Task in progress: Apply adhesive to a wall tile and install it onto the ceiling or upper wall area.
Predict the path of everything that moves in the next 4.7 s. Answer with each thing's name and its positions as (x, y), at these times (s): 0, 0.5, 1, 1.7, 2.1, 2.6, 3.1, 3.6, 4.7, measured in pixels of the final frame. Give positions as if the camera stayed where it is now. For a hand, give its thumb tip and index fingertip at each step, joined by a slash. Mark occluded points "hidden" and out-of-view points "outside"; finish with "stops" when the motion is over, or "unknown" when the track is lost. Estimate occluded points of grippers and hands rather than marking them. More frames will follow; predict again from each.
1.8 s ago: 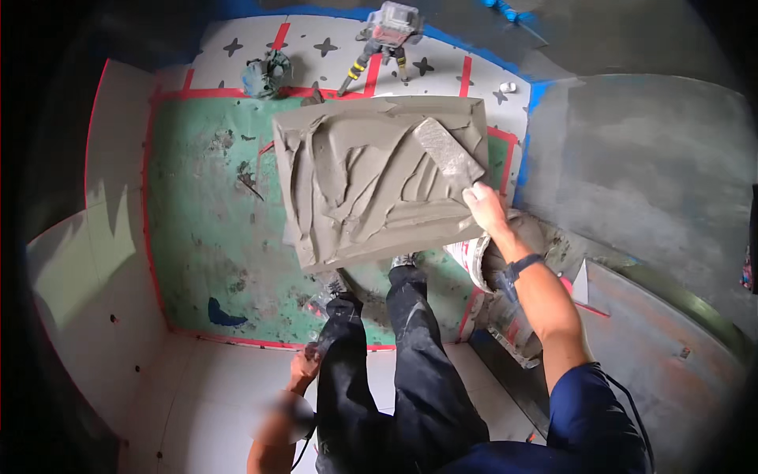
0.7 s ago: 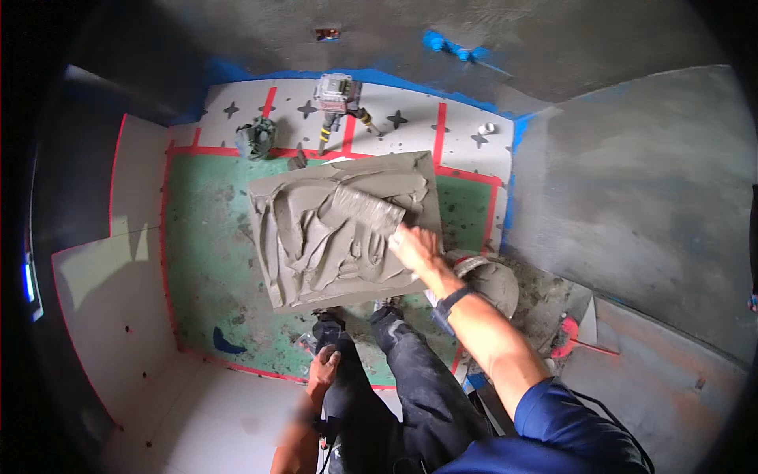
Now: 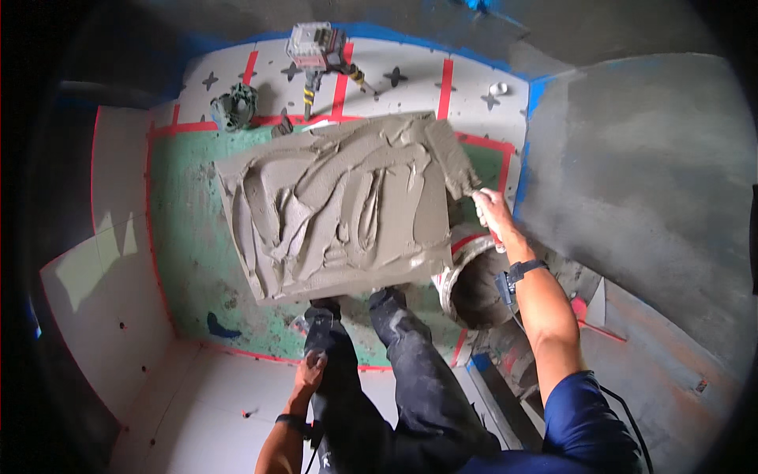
flat trowel with red handle: (459, 169) (443, 214) (331, 292) (345, 315) (454, 302) (318, 295) (266, 267) (288, 213) (364, 177)
left hand: (325, 359)/(321, 353) (340, 338)/(336, 330) (289, 370)/(287, 361) (280, 371)/(282, 363) (278, 360)/(279, 354) (274, 367)/(275, 359) (273, 367)/(274, 361) (274, 366)/(276, 361) (269, 361)/(270, 354)
right hand: (476, 194)/(476, 204) (467, 227)/(475, 238) (337, 321)/(337, 333) (357, 342)/(364, 348) (450, 328)/(447, 336) (336, 324)/(349, 324) (275, 297)/(281, 307) (296, 233)/(297, 249) (369, 212)/(390, 209)

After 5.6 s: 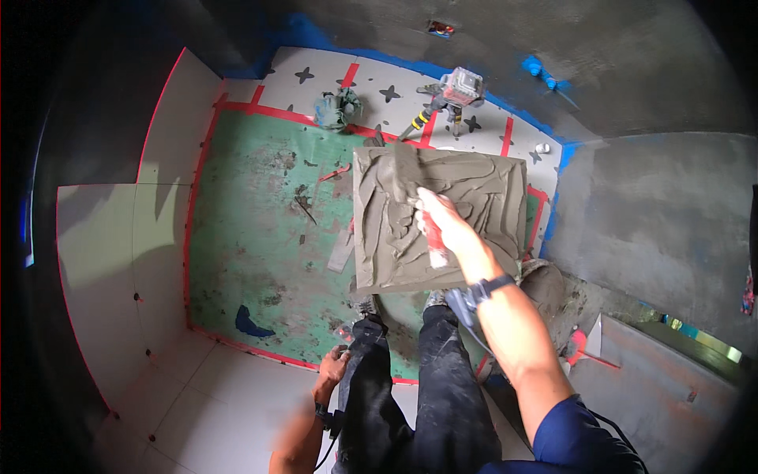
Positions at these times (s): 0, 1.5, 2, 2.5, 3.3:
flat trowel with red handle: (412, 180) (405, 233) (474, 221) (423, 290) (527, 267)
right hand: (420, 190)/(420, 204) (420, 245)/(424, 259) (480, 237)/(475, 249) (431, 312)/(426, 323) (540, 295)/(545, 291)

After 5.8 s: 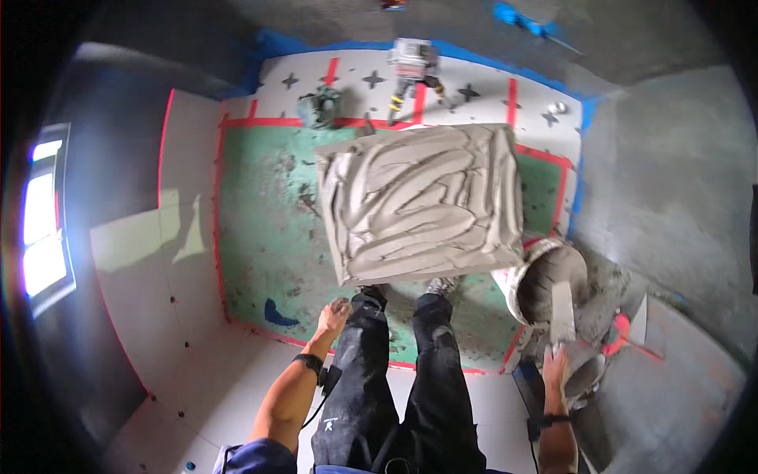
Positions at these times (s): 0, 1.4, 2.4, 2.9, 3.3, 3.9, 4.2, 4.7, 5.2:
large rectangular wall tile: (422, 201) (405, 264) (436, 194) (339, 224) (183, 211) (145, 160) (141, 143) (141, 133) (143, 129)
left hand: (350, 304)/(345, 301) (290, 321)/(306, 317) (342, 192)/(356, 186) (259, 231)/(273, 223) (167, 286)/(164, 270) (135, 219)/(136, 203) (130, 204)/(132, 189) (136, 206)/(139, 194) (155, 209)/(155, 200)
right hand: (550, 346)/(559, 339) (576, 258)/(550, 263) (633, 175)/(596, 170) (561, 144)/(516, 129) (166, 41)/(198, 44) (108, 59)/(124, 56) (103, 54)/(119, 48) (103, 57)/(119, 50) (99, 66)/(115, 59)

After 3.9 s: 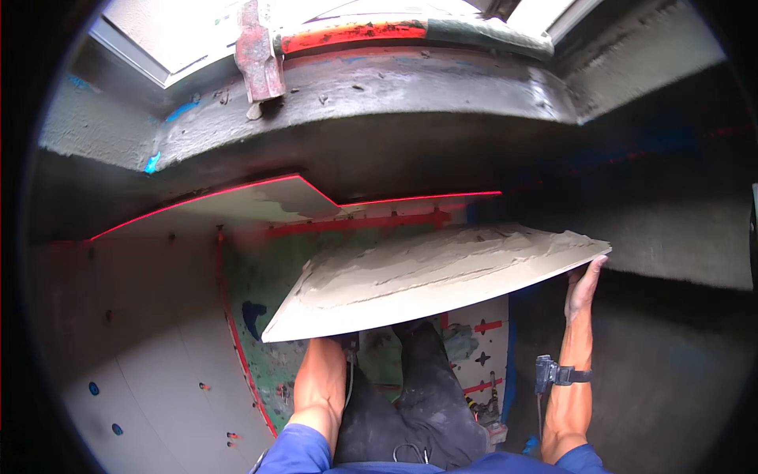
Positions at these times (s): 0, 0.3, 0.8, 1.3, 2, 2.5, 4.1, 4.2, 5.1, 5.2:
large rectangular wall tile: (432, 278) (451, 236) (460, 203) (462, 189) (463, 195) (469, 192) (449, 107) (450, 104) (426, 138) (431, 139)
left hand: (349, 275)/(371, 266) (364, 236)/(384, 225) (351, 204)/(366, 193) (341, 201)/(352, 193) (347, 209)/(354, 195) (330, 203)/(347, 196) (349, 196)/(365, 197) (349, 196)/(365, 197) (334, 195)/(346, 187) (334, 192)/(346, 187)
right hand: (605, 258)/(587, 238) (619, 208)/(602, 196) (610, 181)/(596, 172) (604, 168)/(587, 161) (596, 172)/(580, 166) (566, 177)/(577, 166) (607, 149)/(603, 146) (607, 149)/(602, 146) (579, 158)/(581, 162) (581, 160)/(581, 163)

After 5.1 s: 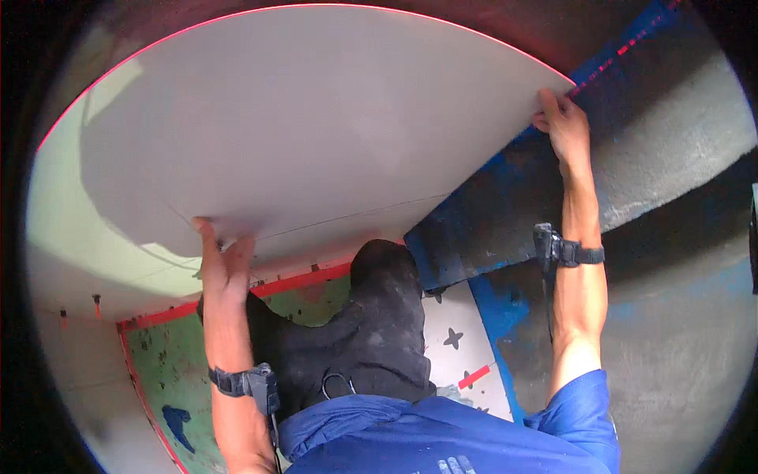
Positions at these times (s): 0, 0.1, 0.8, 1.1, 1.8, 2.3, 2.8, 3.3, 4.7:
large rectangular wall tile: (326, 130) (337, 128) (335, 132) (362, 108) (334, 88) (302, 91) (367, 97) (379, 104) (357, 112)
right hand: (541, 90)/(541, 104) (544, 89)/(542, 105) (532, 105)/(545, 106) (530, 103)/(550, 105) (250, 66)/(271, 122) (231, 56)/(245, 115) (263, 57)/(281, 106) (377, 87)/(377, 134) (317, 121)/(312, 121)

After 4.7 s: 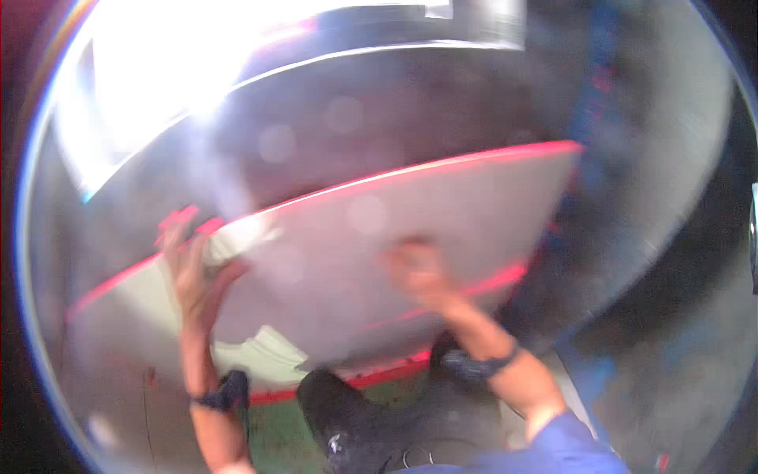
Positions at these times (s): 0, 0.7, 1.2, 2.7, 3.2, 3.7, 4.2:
large rectangular wall tile: (403, 249) (374, 246) (383, 249) (403, 246) (419, 220) (431, 221) (449, 232)
left hand: (238, 266)/(212, 227) (246, 256)/(221, 208) (244, 254)/(219, 204) (352, 355)/(315, 323) (212, 267)/(259, 307) (220, 261)/(277, 283) (238, 271)/(279, 277)
right hand: (377, 258)/(374, 257) (535, 150)/(547, 129) (553, 189)/(578, 169) (470, 193)/(471, 159) (470, 202)/(466, 179) (480, 216)/(477, 192) (567, 177)/(550, 212)

